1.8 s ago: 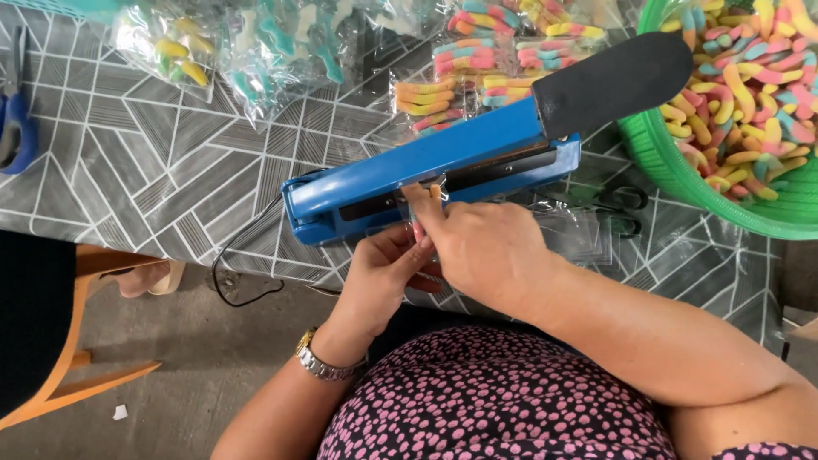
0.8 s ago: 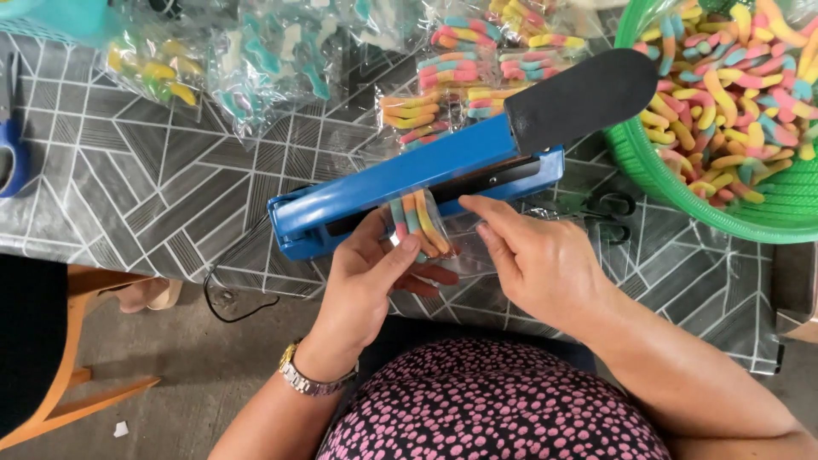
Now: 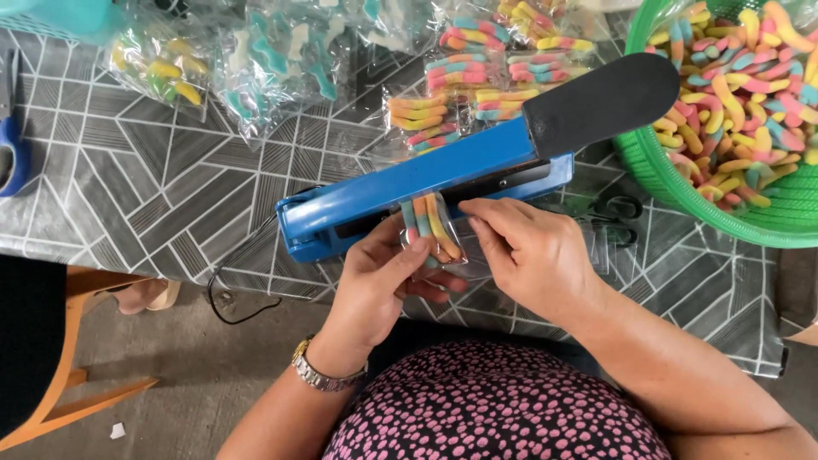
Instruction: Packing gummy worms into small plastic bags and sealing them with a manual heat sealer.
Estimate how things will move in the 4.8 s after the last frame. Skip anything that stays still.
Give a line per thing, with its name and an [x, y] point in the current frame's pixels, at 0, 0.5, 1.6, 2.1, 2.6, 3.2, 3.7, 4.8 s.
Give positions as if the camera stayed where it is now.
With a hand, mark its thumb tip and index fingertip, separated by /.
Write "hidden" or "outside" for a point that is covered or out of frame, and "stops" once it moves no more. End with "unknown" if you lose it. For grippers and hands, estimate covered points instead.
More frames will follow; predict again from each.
clear plastic bag with gummy worms: [429, 224] [430, 220] [464, 257] [476, 254] [525, 286] [513, 276] [516, 280] [520, 280]
left hand: [427, 239]/[435, 214] [437, 244]/[428, 199] [457, 259]/[455, 260] [455, 231]/[465, 224] [531, 244]/[532, 243] [527, 241]/[535, 229] [520, 241]/[528, 239] [530, 254]/[536, 247]
right hand: [472, 217]/[461, 208] [477, 220]/[465, 212] [477, 258]/[480, 264] [491, 279]/[495, 272] [524, 232]/[529, 233] [697, 89]/[713, 80] [730, 89]/[756, 84] [776, 59]/[769, 39]

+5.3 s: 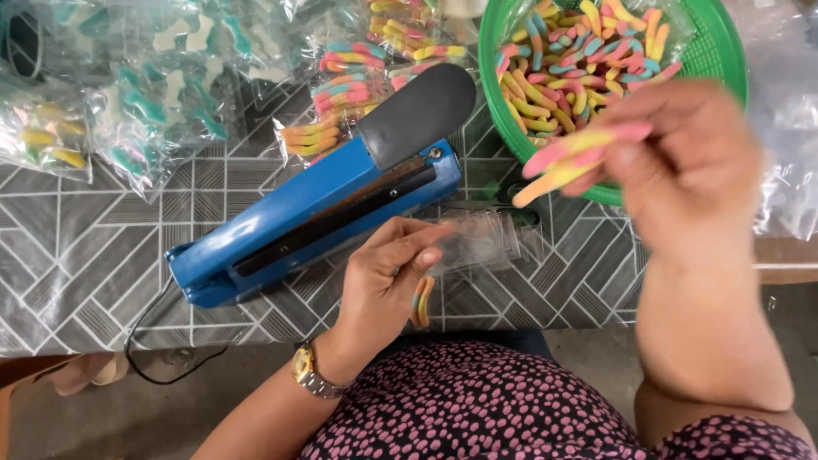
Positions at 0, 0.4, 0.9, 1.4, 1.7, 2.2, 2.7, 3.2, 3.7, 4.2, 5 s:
clear plastic bag with gummy worms: [424, 286] [421, 290] [411, 284] [410, 283] [408, 285] [408, 283] [407, 281] stops
small bunch of pink, yellow and orange gummy worms: [578, 158] [476, 215] [469, 227] [451, 215] [444, 220] [449, 192] [446, 222] [442, 201] [456, 221] [451, 217] [460, 210]
left hand: [435, 254]/[446, 224] [435, 258]/[448, 232] [422, 250]/[431, 221] [422, 253]/[430, 227] [423, 250]/[422, 242] [415, 247]/[420, 221] [420, 246]/[415, 251] [412, 243]/[416, 215] [419, 249]/[417, 239] [421, 253]/[419, 230] [413, 248]/[409, 221]
right hand: [608, 143]/[588, 126] [505, 197]/[481, 188] [495, 204]/[475, 203] [476, 191]/[452, 189] [472, 200]/[449, 193] [482, 178]/[462, 173] [476, 203]/[450, 196] [481, 185]/[456, 186] [478, 203]/[455, 198] [458, 219]/[449, 200] [455, 209]/[451, 195]

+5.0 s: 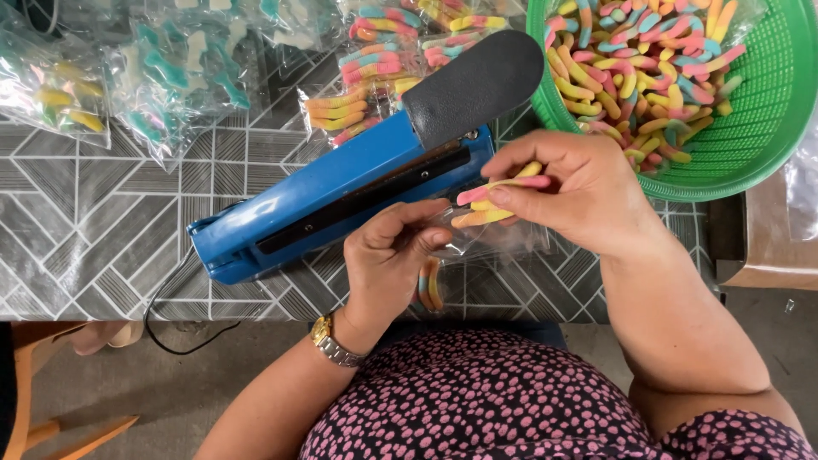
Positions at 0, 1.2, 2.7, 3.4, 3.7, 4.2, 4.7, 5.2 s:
small bunch of pink, yellow and orange gummy worms: [498, 197] [488, 198] [468, 200] [454, 224] [451, 221] [460, 218] [461, 222] [456, 212]
left hand: [445, 235]/[441, 206] [456, 235]/[452, 213] [445, 227]/[430, 190] [447, 239]/[431, 210] [447, 239]/[429, 209] [438, 229]/[417, 191] [438, 229]/[410, 180] [442, 228]/[415, 184]
right hand: [493, 196]/[490, 180] [475, 207]/[469, 198] [480, 185]/[464, 174] [470, 215]/[452, 221] [462, 210]/[450, 212] [471, 194]/[463, 202] [468, 201]/[464, 209] [460, 198]/[438, 183]

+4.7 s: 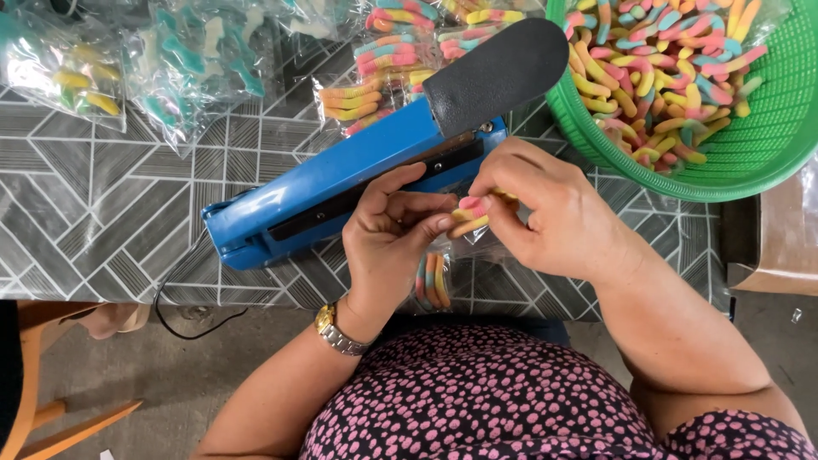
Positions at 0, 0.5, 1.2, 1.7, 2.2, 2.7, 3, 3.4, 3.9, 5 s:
clear plastic bag with gummy worms: [437, 259] [440, 257] [444, 260] [468, 261] [463, 267] [458, 268] [455, 273] [465, 274] [451, 266] [436, 257]
small bunch of pink, yellow and orange gummy worms: [473, 213] [468, 203] [459, 224] [483, 228] [471, 236] [463, 238] [462, 244] [470, 260] [451, 251] [436, 252]
left hand: [449, 220]/[423, 170] [454, 218]/[428, 174] [446, 208]/[422, 181] [487, 266]/[473, 227] [485, 260]/[482, 247] [481, 257]/[479, 226] [485, 264]/[484, 223] [483, 302]/[487, 262] [467, 266]/[466, 239] [453, 284]/[444, 239]
right hand: [482, 192]/[476, 200] [474, 189]/[451, 173] [465, 189]/[450, 183] [481, 211]/[487, 203] [466, 222]/[468, 207] [459, 219]/[466, 223] [467, 221]/[464, 239] [503, 203]/[489, 238] [464, 236]/[461, 222] [441, 193]/[435, 192]

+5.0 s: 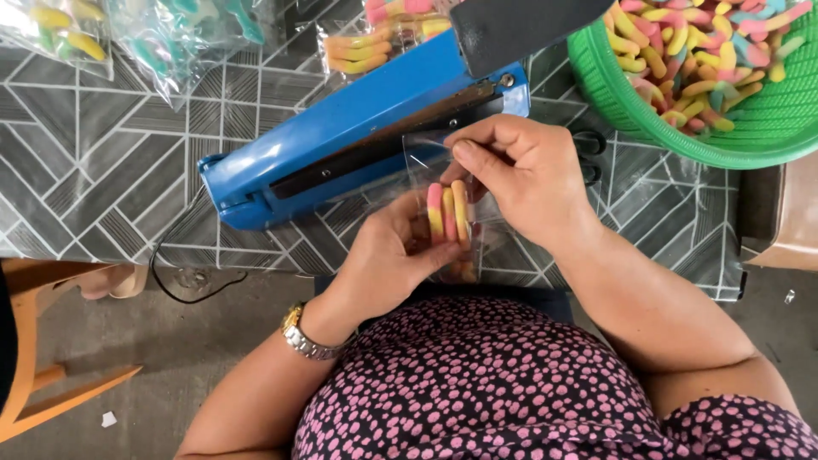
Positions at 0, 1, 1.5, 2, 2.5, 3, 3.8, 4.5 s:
clear plastic bag with gummy worms: [447, 217] [454, 203] [463, 195] [444, 207] [430, 209] [444, 210] [425, 210] [403, 214]
small bunch of pink, yellow and orange gummy worms: [447, 212] [455, 200] [464, 189] [444, 200] [429, 201] [447, 198] [423, 200] [390, 185]
left hand: [465, 245]/[456, 199] [458, 248]/[455, 233] [446, 230]/[449, 230] [456, 235]/[453, 240] [452, 230]/[448, 242] [458, 236]/[455, 251] [452, 221]/[452, 228] [446, 207]/[445, 213]
right hand: [456, 148]/[449, 147] [494, 123]/[484, 124] [475, 197]/[474, 167] [441, 189]/[434, 161] [419, 158]/[418, 148] [448, 144]/[449, 126] [424, 133]/[425, 116] [427, 140]/[433, 131]

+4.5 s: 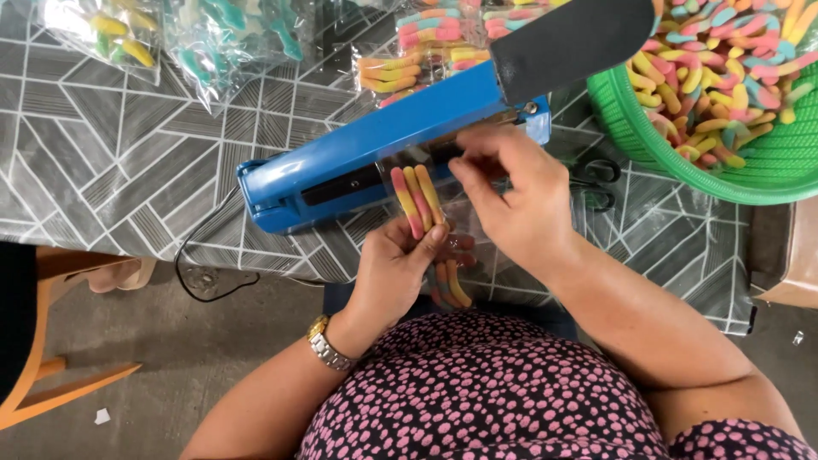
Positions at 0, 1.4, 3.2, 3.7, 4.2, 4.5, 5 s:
blue heat sealer with black lever handle: [401, 138] [401, 138] [401, 138] [402, 150] [403, 157] stops
left hand: [469, 223]/[467, 229] [445, 230]/[463, 224] [438, 238]/[462, 230] [440, 235]/[461, 227] stops
right hand: [455, 159]/[462, 151] [431, 221]/[393, 151] [522, 6]/outside unknown

